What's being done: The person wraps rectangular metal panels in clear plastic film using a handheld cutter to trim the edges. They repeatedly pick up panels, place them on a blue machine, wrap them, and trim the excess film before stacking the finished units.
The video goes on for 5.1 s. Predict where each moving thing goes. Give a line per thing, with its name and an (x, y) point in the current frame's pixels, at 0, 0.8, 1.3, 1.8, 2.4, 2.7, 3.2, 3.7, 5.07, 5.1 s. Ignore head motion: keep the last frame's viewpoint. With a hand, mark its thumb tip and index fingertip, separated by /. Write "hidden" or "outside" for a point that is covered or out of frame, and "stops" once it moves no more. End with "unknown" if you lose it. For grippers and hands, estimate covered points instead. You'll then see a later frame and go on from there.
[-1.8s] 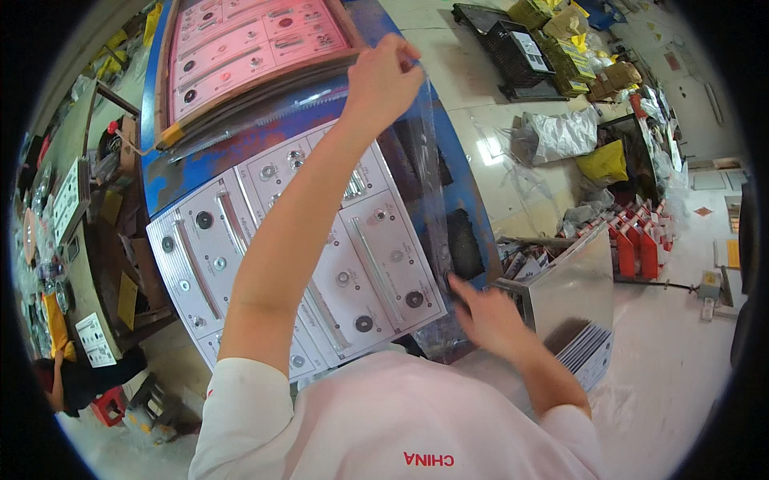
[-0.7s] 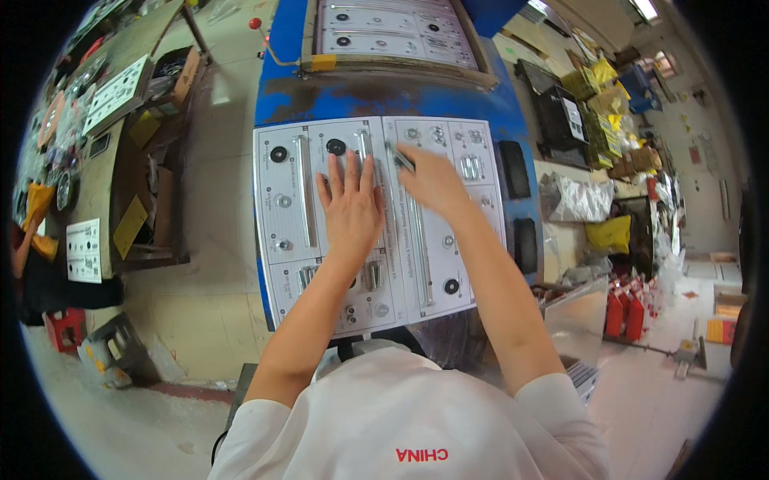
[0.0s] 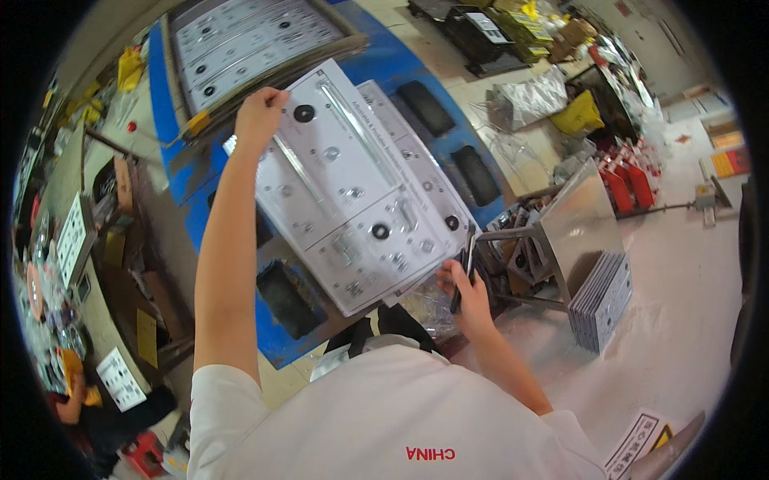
black utility knife: (463, 270) (582, 310) (596, 351) (566, 319) (383, 308) (347, 239) (366, 225) hidden (408, 254) (418, 267)
white hardware panel: (342, 192) (564, 247) (614, 304) (620, 291) stops
white hardware panel: (258, 58) (258, 58) (258, 58) (258, 58) (258, 58) (258, 58) (258, 58) (258, 58) (321, 163) (332, 175)
white hardware panel: (228, 22) (228, 22) (228, 22) (228, 22) (228, 22) (228, 22) (228, 22) (228, 22) (279, 86) (287, 91)
metal film clamp frame: (276, 82) (276, 82) (276, 82) (276, 82) (276, 82) (276, 82) (276, 82) (304, 85) (259, 43) (259, 43)
left hand: (285, 94)/(279, 101) (549, 149)/(540, 139) (628, 275)/(628, 271) (556, 265)/(553, 264) (292, 384)/(293, 375) (229, 352)/(232, 343) (154, 128)/(172, 124) (147, 79)/(164, 82) (224, 151)/(240, 161) (231, 161)/(247, 174)
right hand: (454, 265)/(452, 267) (576, 307)/(567, 310) (594, 344)/(588, 346) (562, 317)/(558, 318) (377, 327)/(372, 320) (334, 249)/(345, 243) (345, 225)/(380, 217) (314, 91)/(320, 96) (369, 239)/(383, 252) (385, 253)/(397, 266)

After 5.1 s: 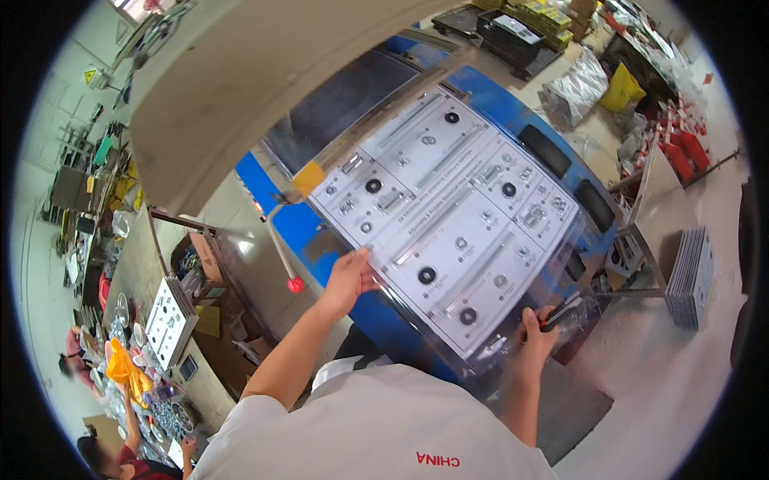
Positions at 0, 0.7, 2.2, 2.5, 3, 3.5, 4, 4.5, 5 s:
black utility knife: (560, 313) (515, 117) (368, 204) (400, 197) (450, 188) (398, 235) (400, 239) hidden hidden
white hardware panel: (483, 252) (504, 275) (478, 276) (478, 276) (478, 276) (478, 276) (478, 276) hidden hidden
white hardware panel: (406, 168) (424, 192) (398, 206) stops
white hardware panel: (167, 322) (167, 322) (167, 322) (167, 322) (167, 322) (167, 322) (167, 322) (192, 317) (191, 321)
lever with red knob: (296, 284) (296, 284) (242, 213) (227, 212) (188, 210) (175, 156) stops
left hand: (364, 248)/(380, 255) (336, 223)/(341, 232) (266, 204)/(266, 207) (264, 207)/(256, 212) (259, 184)/(267, 203) (259, 194)/(263, 189) (232, 249)/(234, 247) (161, 356)/(162, 356) (167, 351)/(173, 352)
right hand: (531, 307)/(541, 315) (504, 125)/(517, 128) (382, 205)/(370, 192) (450, 150)/(439, 139) (439, 177)/(447, 166) (400, 250)/(406, 225) (401, 255)/(393, 241) (194, 287)/(198, 286) (198, 285)/(203, 286)

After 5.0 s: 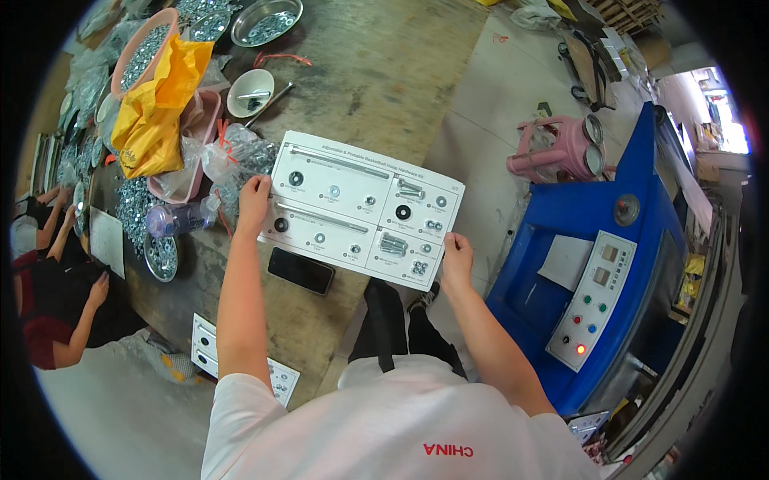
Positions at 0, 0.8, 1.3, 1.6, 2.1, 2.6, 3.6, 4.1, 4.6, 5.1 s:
white hardware panel: (361, 210) (539, 268) (619, 307) (623, 311) (623, 325) (601, 368) (588, 362) (597, 357) (593, 362) (584, 360)
white hardware panel: hidden hidden (615, 249) (626, 267) (635, 271) (639, 302) (638, 297) (637, 296) (631, 293) (630, 288)
left hand: (266, 178)/(270, 183) (462, 218)/(457, 221) (615, 284)/(610, 282) (631, 294)/(626, 292) (633, 308)/(627, 308) (595, 367)/(589, 366) (609, 327)/(601, 328) (633, 256)/(636, 243) (630, 259)/(635, 248) (620, 310)/(627, 314)
right hand: (449, 234)/(445, 234) (593, 300)/(586, 298) (653, 330)/(651, 326) (653, 326)/(649, 323) (655, 332)/(654, 330) (644, 374)/(648, 370) (624, 361)/(630, 354) (565, 396)/(563, 397) stops

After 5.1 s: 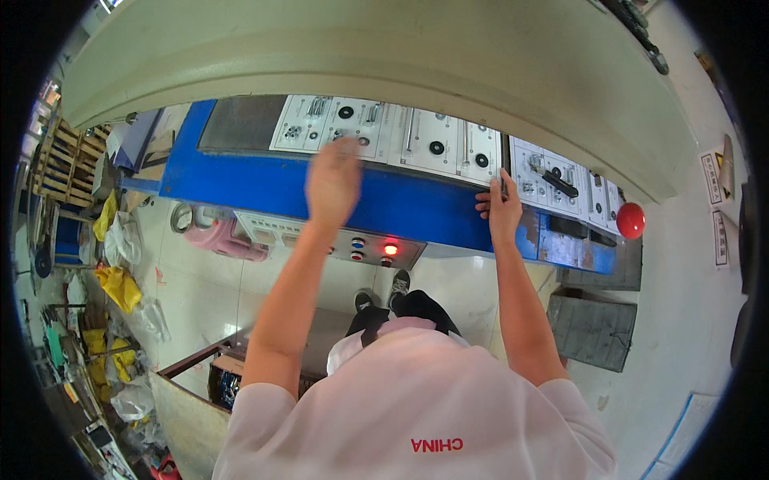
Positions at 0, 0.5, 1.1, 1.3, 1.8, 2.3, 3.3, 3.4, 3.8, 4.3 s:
black utility knife: (559, 184) (559, 184) (559, 184) (559, 184) (559, 184) (559, 184) (592, 238) (595, 251) (608, 210) (611, 120)
white hardware panel: (601, 204) (601, 204) (601, 204) (601, 204) (592, 176) (599, 155) (577, 141) stops
white hardware panel: (549, 180) (549, 180) (549, 180) (549, 180) (545, 152) (576, 197) (575, 219) stops
white hardware panel: (447, 144) (451, 152) (439, 104) stops
clear plastic film strip: hidden hidden hidden hidden hidden hidden (609, 246) (608, 249) (623, 238) (616, 198)
left hand: (354, 161)/(356, 143) (371, 256)/(367, 240) (422, 260)/(413, 256) (518, 216)/(513, 213) (474, 205)/(469, 202) (576, 283)/(578, 285) (605, 265)/(603, 256) (603, 266)/(602, 257) (622, 258)/(617, 254) (618, 267)/(609, 275)
right hand: (494, 181)/(499, 170) (502, 185)/(508, 174) (573, 283)/(572, 271) (618, 283)/(617, 273) (617, 195)/(613, 191) (609, 140)/(600, 131) (619, 235)/(614, 236) (620, 244)/(615, 240) (625, 215)/(621, 206) (614, 121)/(610, 113)

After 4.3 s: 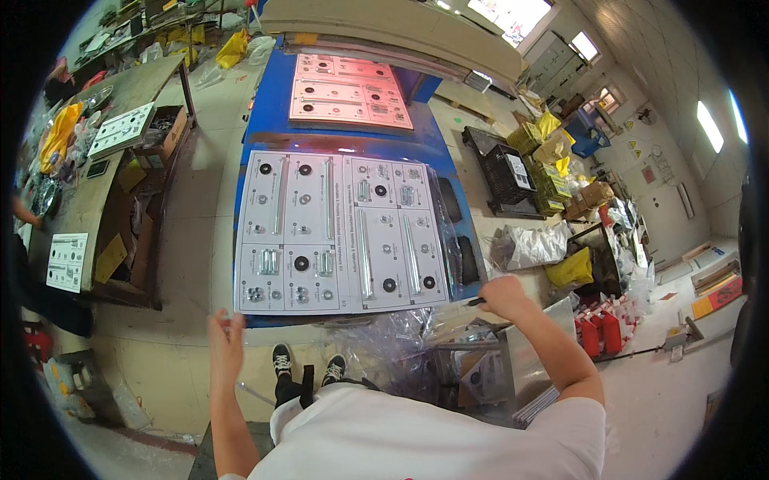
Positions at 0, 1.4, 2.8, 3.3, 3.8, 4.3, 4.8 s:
black utility knife: (476, 301) (357, 180) (439, 220) (481, 303) (470, 295) (340, 174) (363, 279)
clear plastic film strip: hidden (288, 159) (438, 183) (518, 160) (499, 181) hidden hidden
left hand: (236, 317)/(225, 299) (241, 144)/(243, 148) (444, 157)/(439, 150) (559, 176)/(566, 175) (522, 235)/(536, 214) (326, 225)/(316, 204) (307, 185)/(301, 172)
right hand: (479, 306)/(487, 299) (369, 184)/(370, 173) (446, 223)/(443, 211) (477, 320)/(475, 295) (475, 311)/(470, 290) (342, 177)/(346, 159) (363, 289)/(363, 264)

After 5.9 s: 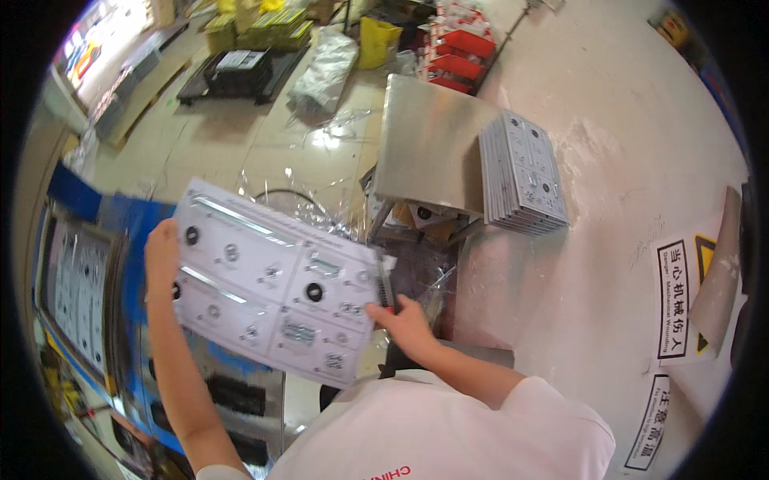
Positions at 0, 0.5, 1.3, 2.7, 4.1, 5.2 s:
black utility knife: (386, 286) (561, 219) (534, 234) (187, 375) hidden (312, 388)
white hardware panel: (387, 243) (553, 159) hidden hidden hidden hidden
white hardware panel: (276, 286) (525, 166) (536, 156) stops
white hardware panel: (87, 300) (87, 300) (87, 300) (87, 300) hidden (215, 351)
white hardware panel: (63, 286) (63, 286) (63, 286) (63, 286) hidden (138, 326)
left hand: (169, 223)/(172, 228) (512, 110)/(505, 112) (507, 154)/(490, 158) (101, 411)/(105, 398) (73, 367)/(80, 356) (183, 413)/(203, 423)
right hand: (369, 307)/(376, 309) (552, 217)/(547, 226) (525, 232)/(522, 243) (189, 388)/(195, 384) (113, 356)/(120, 338) (294, 396)/(306, 398)

